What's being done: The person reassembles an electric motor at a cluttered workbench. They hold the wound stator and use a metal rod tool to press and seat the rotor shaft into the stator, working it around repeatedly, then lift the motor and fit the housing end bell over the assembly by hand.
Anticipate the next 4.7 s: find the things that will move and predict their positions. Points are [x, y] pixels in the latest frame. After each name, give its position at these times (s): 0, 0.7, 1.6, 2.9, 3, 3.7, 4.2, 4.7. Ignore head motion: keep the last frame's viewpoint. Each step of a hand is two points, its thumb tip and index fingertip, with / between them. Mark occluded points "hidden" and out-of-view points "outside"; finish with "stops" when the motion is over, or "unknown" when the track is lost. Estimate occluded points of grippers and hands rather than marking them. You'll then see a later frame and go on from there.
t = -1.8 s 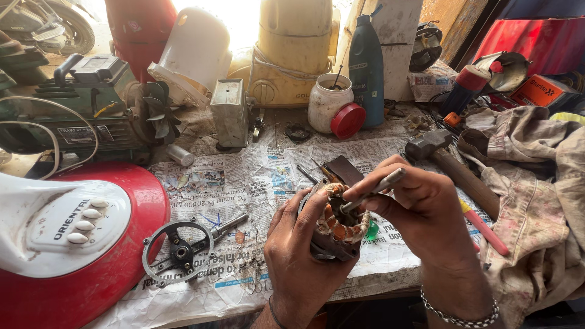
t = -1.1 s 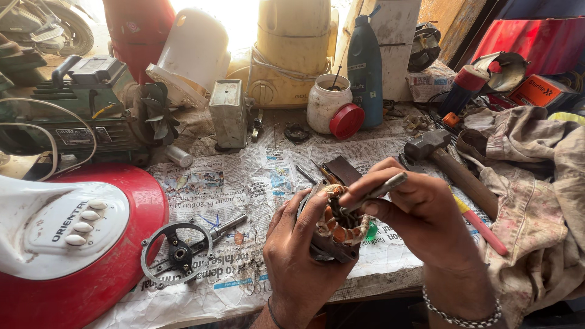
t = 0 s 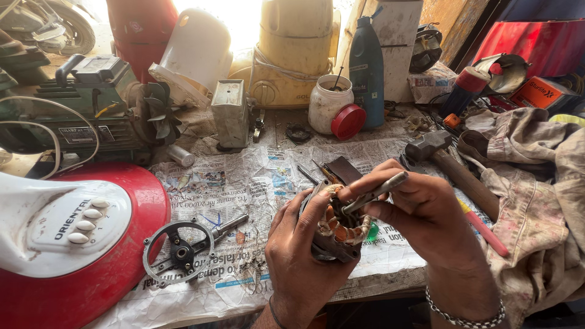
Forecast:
right hand: [371, 216]/[368, 196] [370, 217]/[368, 188] [368, 211]/[364, 194] [360, 217]/[365, 193] [366, 219]/[362, 195] [363, 217]/[365, 192] [361, 215]/[357, 199] [355, 215]/[361, 194]

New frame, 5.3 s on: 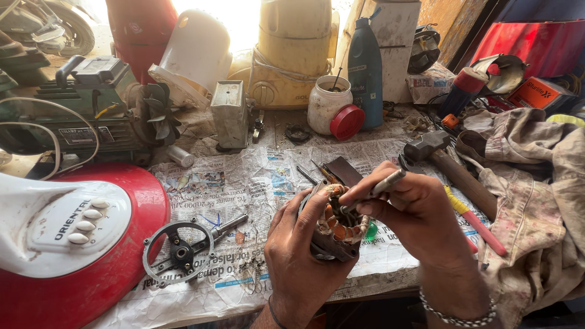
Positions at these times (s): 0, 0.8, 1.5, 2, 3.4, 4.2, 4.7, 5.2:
copper-wound motor stator: [337, 225] [338, 225] [339, 225] [341, 226] [318, 219] [321, 224] stops
steel rotor shaft: [375, 190] [373, 190] [374, 191] [374, 193] [327, 176] [332, 185] [336, 183] [328, 197]
metal motor end bell: [182, 252] [182, 252] [182, 252] [182, 252] [148, 255] [506, 59] [383, 124] [339, 168]
left hand: [359, 242]/[325, 185] [358, 243]/[325, 186] [357, 245]/[325, 187] [359, 244]/[326, 189] [343, 245]/[293, 187] [341, 269]/[309, 188] [335, 266]/[306, 187] [328, 270]/[304, 188]
right hand: [361, 214]/[357, 198] [354, 209]/[353, 191] [359, 207]/[358, 189] [362, 213]/[360, 194] [174, 323]/[153, 267] outside/[491, 37] [376, 174]/[391, 79] [335, 226]/[321, 106]

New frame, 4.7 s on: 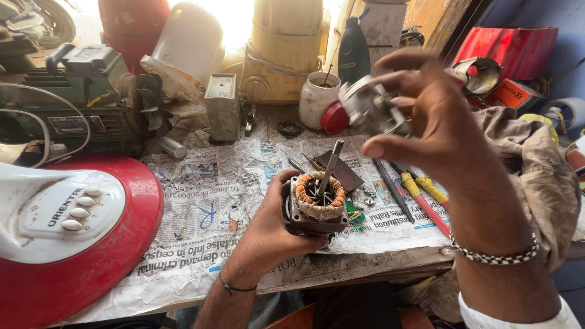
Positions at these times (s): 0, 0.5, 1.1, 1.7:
steel rotor shaft: [330, 167] [322, 180] [335, 155] [333, 161]
metal motor end bell: [373, 110] [334, 149] [322, 178] [314, 193]
right hand: [367, 150]/[381, 70] [330, 199]/[319, 93] [325, 228]/[309, 144] [315, 242]/[306, 165]

